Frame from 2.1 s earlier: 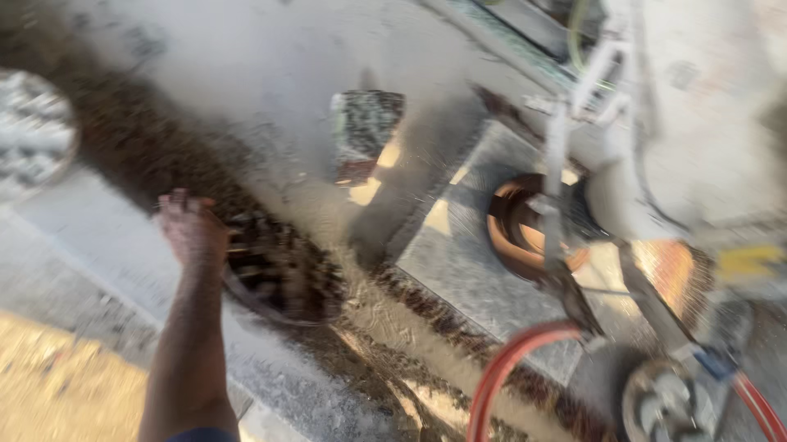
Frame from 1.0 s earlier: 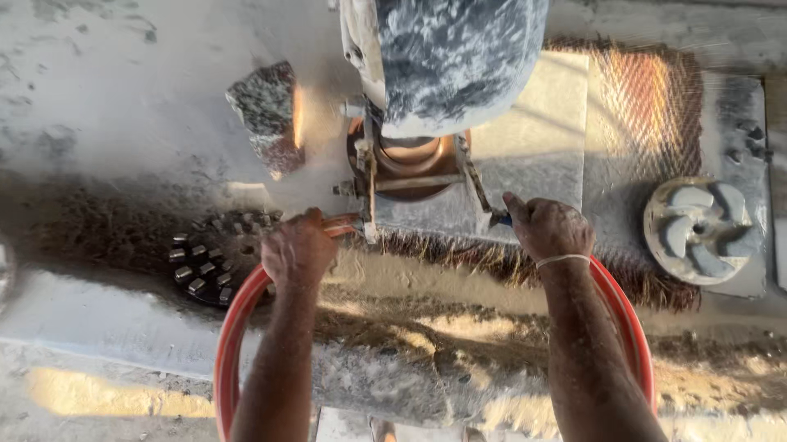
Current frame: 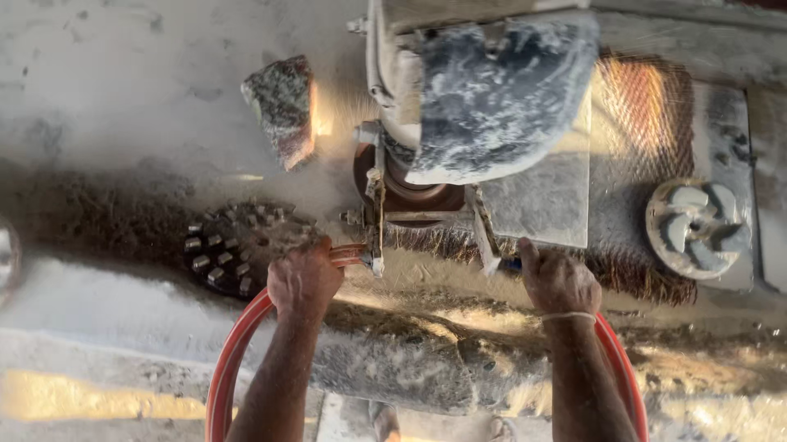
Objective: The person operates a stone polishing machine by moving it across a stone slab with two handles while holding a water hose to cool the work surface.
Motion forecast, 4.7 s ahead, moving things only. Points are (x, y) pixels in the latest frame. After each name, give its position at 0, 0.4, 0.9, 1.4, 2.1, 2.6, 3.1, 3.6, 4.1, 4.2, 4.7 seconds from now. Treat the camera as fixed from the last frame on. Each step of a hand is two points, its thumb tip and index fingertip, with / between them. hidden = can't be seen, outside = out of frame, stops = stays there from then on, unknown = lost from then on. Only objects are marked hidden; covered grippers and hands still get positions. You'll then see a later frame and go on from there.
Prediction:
stone polishing machine with red hose-covered loop handle: (437, 141) (445, 145) (460, 148) (460, 140) (481, 140) (473, 154) (461, 151) (453, 154) (452, 158) (455, 163) (456, 167)
left hand: (332, 257)/(322, 255) (355, 267)/(345, 266) (379, 294)/(369, 286) (384, 294)/(371, 285) (384, 291)/(372, 277) (369, 278)/(361, 270) (366, 279)/(355, 269) (364, 282)/(350, 271) (355, 284)/(347, 276) (359, 284)/(346, 280) (382, 293)/(371, 285)
right hand: (525, 241)/(535, 279) (547, 245)/(560, 272) (571, 254)/(584, 272) (571, 250)/(588, 265) (581, 269)/(587, 296) (564, 284)/(566, 285) (557, 249)/(561, 262) (563, 243)/(562, 252) (544, 275)/(556, 305) (545, 273)/(555, 302) (565, 265)/(579, 298)

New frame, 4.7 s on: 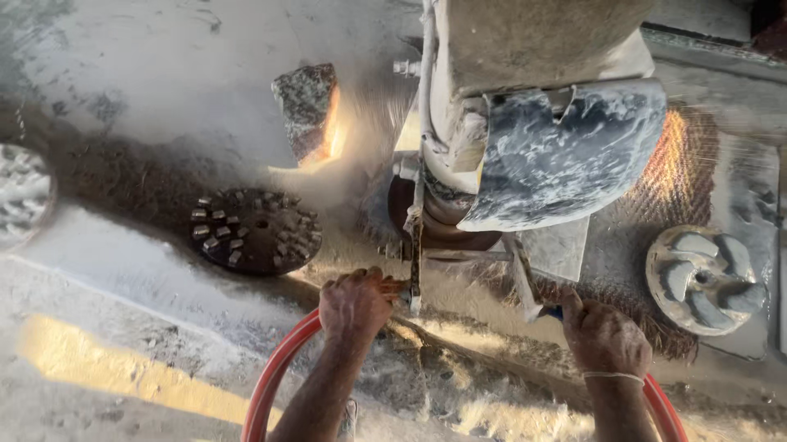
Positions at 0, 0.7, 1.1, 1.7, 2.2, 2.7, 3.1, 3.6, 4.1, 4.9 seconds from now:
stone polishing machine with red hose-covered loop handle: (473, 178) (517, 174) (536, 177) (569, 177) (575, 180) (580, 189) (563, 189) (559, 183) (553, 185) (489, 202)
left hand: (380, 289)/(371, 280) (422, 300)/(414, 289) (454, 299)/(447, 291) (490, 308)/(477, 310) (504, 311)/(495, 314) (524, 318)/(505, 321) (525, 334)/(507, 324) (519, 332)/(504, 323) (504, 326)/(484, 320) (400, 324)/(385, 307)
right hand: (567, 291)/(579, 327) (618, 283)/(625, 310) (655, 282)/(660, 299) (678, 280)/(705, 296) (696, 291)/(717, 291) (703, 297)/(708, 280) (693, 304)/(725, 310) (686, 312)/(713, 305) (669, 319)/(694, 313) (574, 350)/(601, 360)

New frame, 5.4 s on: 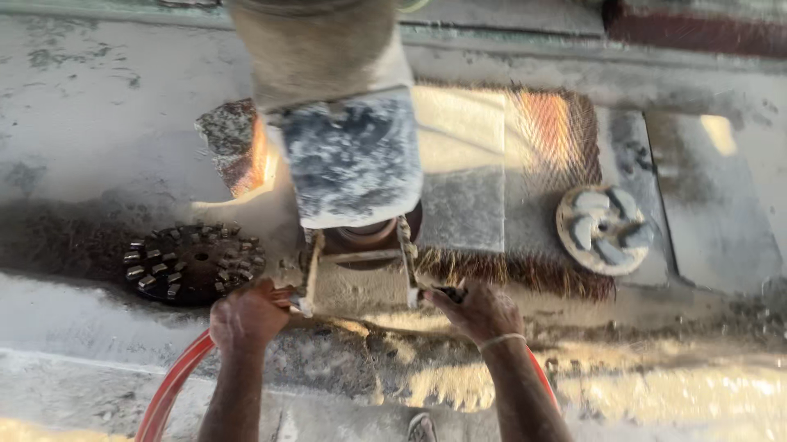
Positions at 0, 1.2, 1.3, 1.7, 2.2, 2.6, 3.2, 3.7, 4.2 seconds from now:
stone polishing machine with red hose-covered loop handle: (357, 178) (396, 155) (417, 154) (461, 141) (496, 134) (499, 128) (516, 125) (506, 117) (499, 103)
left hand: (278, 306)/(271, 297) (335, 285)/(321, 291) (355, 282)/(340, 283) (415, 268)/(402, 266) (460, 259)/(453, 265) (475, 254)/(469, 263) (490, 241)/(484, 258) (488, 237)/(484, 248) (483, 229)/(478, 239)
right hand: (431, 301)/(460, 316) (490, 259)/(520, 266) (508, 257)/(542, 262) (564, 233)/(598, 234) (611, 206)/(644, 198) (623, 194)/(634, 176) (640, 178)/(639, 170) (625, 171)/(639, 156) (624, 155)/(641, 155)

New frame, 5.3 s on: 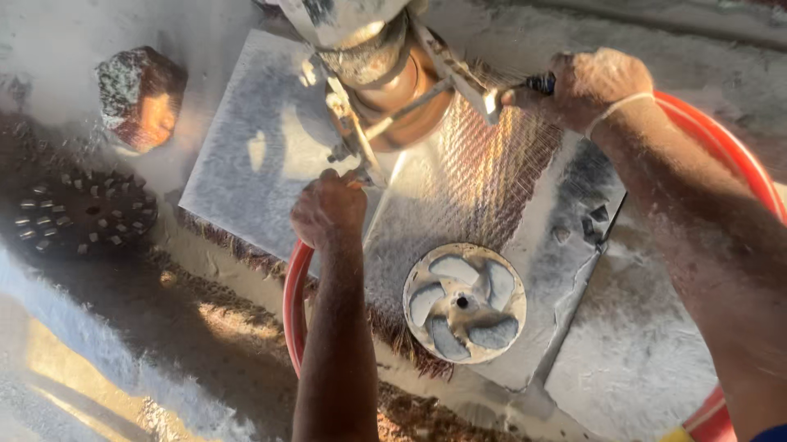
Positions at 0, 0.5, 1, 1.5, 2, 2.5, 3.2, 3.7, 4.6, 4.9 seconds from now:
stone polishing machine with red hose-covered loop handle: (366, 52) (337, 39) (313, 34) (331, 32) (352, 32) (362, 36) (362, 60) (360, 92) (347, 139) (343, 156)
left hand: (346, 179)/(337, 190) (295, 152)/(286, 159) (274, 129)/(261, 139) (300, 138)/(292, 145) (326, 153)/(318, 153) (340, 167)/(331, 177) (341, 197)/(338, 208) (332, 222)/(325, 235) (310, 274)/(300, 273) (300, 284)/(292, 294)
right hand: (507, 105)/(567, 79) (440, 96)/(500, 83) (408, 93)/(463, 84) (448, 90)/(503, 90) (483, 92)/(532, 74) (494, 102)/(542, 84) (491, 130)/(536, 112) (481, 172)/(525, 151) (458, 241)/(504, 231) (449, 270)/(498, 255)

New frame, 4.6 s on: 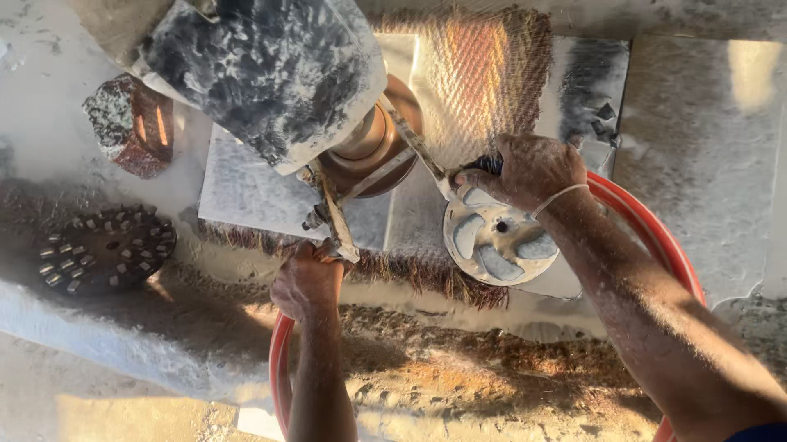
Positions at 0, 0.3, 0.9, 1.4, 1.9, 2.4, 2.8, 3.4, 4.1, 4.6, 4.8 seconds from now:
stone polishing machine with red hose-covered loop handle: (326, 104) (326, 123) (343, 160) (336, 179) (344, 192) (339, 198) (350, 181) (340, 150) (326, 80) (307, 45) (293, 27)
left hand: (325, 253)/(314, 254) (318, 265)/(312, 276) (320, 302)/(310, 313) (314, 325)/(306, 332) (309, 338)/(301, 335) (302, 333)/(291, 337) (319, 332)/(297, 322) (326, 309)/(317, 305) (334, 237)/(326, 245) (322, 157)/(317, 170) (303, 139)/(294, 146)
right hand: (464, 181)/(509, 160) (462, 212)/(508, 186) (469, 260)/(517, 228) (458, 282)/(484, 245) (459, 303)/(511, 282) (449, 311)/(499, 280) (460, 290)/(499, 259) (465, 254)/(507, 223) (473, 154)/(516, 121) (453, 61)/(502, 29) (425, 47)/(477, 20)

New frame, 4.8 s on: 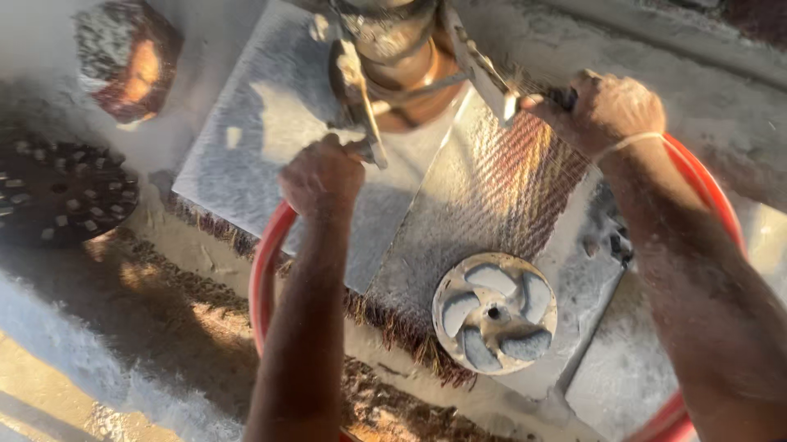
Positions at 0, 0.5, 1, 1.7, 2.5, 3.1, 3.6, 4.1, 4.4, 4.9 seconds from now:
stone polishing machine with red hose-covered loop handle: (387, 34) outside outside outside outside outside (425, 5) (418, 10) (399, 11) outside
left hand: (349, 152)/(335, 156) (255, 81)/(239, 89) (243, 79)/(229, 78) (267, 95)/(257, 97) (387, 117)/(372, 125) (400, 127)/(394, 136) (404, 134)/(404, 139) (403, 143)/(394, 139) (381, 139)/(370, 143) (306, 88)/(295, 96)
right hand: (522, 106)/(578, 98) (404, 65)/(460, 81) (388, 62)/(448, 83) (409, 58)/(468, 69) (600, 68)/(624, 66) (642, 66)/(666, 50) (639, 75)/(666, 80) (645, 97)/(665, 111) (612, 102)/(647, 116) (496, 73)/(540, 71)

